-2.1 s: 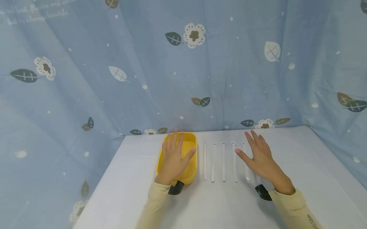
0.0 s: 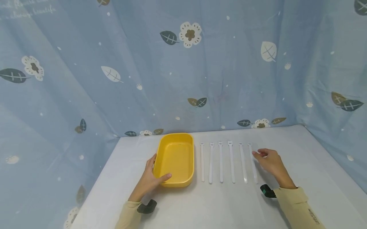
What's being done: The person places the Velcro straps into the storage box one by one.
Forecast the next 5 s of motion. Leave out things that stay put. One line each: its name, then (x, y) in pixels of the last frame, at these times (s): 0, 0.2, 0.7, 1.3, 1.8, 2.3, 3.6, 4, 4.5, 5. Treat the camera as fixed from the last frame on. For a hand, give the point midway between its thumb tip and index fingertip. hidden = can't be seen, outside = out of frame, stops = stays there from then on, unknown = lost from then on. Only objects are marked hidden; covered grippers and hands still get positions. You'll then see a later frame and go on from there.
white Velcro strap: (253, 163) (253, 163) (253, 164) (253, 165) (252, 163) (251, 161) (233, 153) (226, 153) (216, 153) (205, 152)
right hand: (257, 153) (257, 156) (255, 160) (255, 161) (254, 159) (253, 157) (234, 149) (227, 149) (216, 148) (205, 147)

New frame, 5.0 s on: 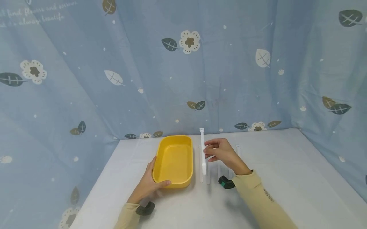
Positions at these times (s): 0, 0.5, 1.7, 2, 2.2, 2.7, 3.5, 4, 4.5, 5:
white Velcro strap: (203, 151) (194, 152) (179, 153) (176, 153) (174, 154) (171, 156) (169, 157) (168, 159) (167, 160) (167, 162)
right hand: (203, 149) (194, 149) (178, 151) (175, 151) (173, 152) (170, 154) (168, 156) (167, 158) (167, 160) (167, 161)

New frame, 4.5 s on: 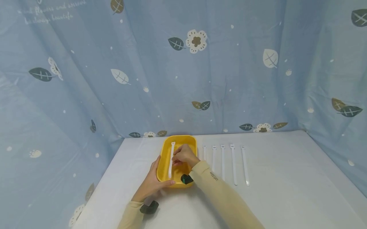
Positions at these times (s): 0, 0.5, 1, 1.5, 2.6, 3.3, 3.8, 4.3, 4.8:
right hand: (171, 159) (171, 160) (171, 161) (170, 161) (176, 150) (198, 141) (220, 139) (237, 140) (246, 142)

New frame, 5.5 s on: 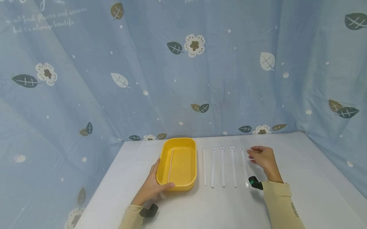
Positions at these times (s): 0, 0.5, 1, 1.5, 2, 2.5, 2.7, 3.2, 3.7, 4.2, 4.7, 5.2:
white Velcro strap: (245, 168) (245, 168) (245, 168) (245, 168) (243, 167) (243, 166) (242, 166) (242, 166) (241, 166) (239, 164) (237, 161) (235, 160)
right hand: (250, 151) (250, 156) (249, 158) (247, 159) (246, 161) (246, 162) (245, 162) (244, 163) (244, 161) (243, 158) (241, 156) (239, 156)

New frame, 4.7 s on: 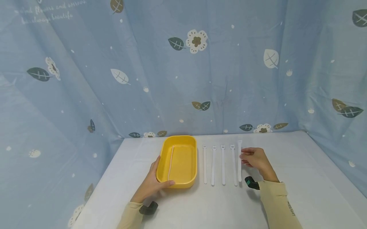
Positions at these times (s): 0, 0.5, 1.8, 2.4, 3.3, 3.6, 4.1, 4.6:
white Velcro strap: (240, 161) (238, 160) (232, 159) (226, 156) (211, 151) (206, 151) (198, 151) (192, 151)
right hand: (242, 155) (240, 155) (234, 154) (227, 150) (212, 144) (207, 144) (199, 145) (192, 145)

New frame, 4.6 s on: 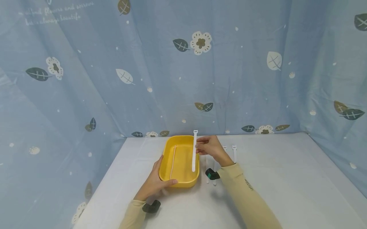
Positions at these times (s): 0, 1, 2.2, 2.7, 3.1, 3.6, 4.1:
white Velcro strap: (194, 151) (184, 153) (179, 156) (179, 158) (178, 160) stops
right hand: (195, 145) (184, 148) (179, 152) (178, 154) (177, 156) stops

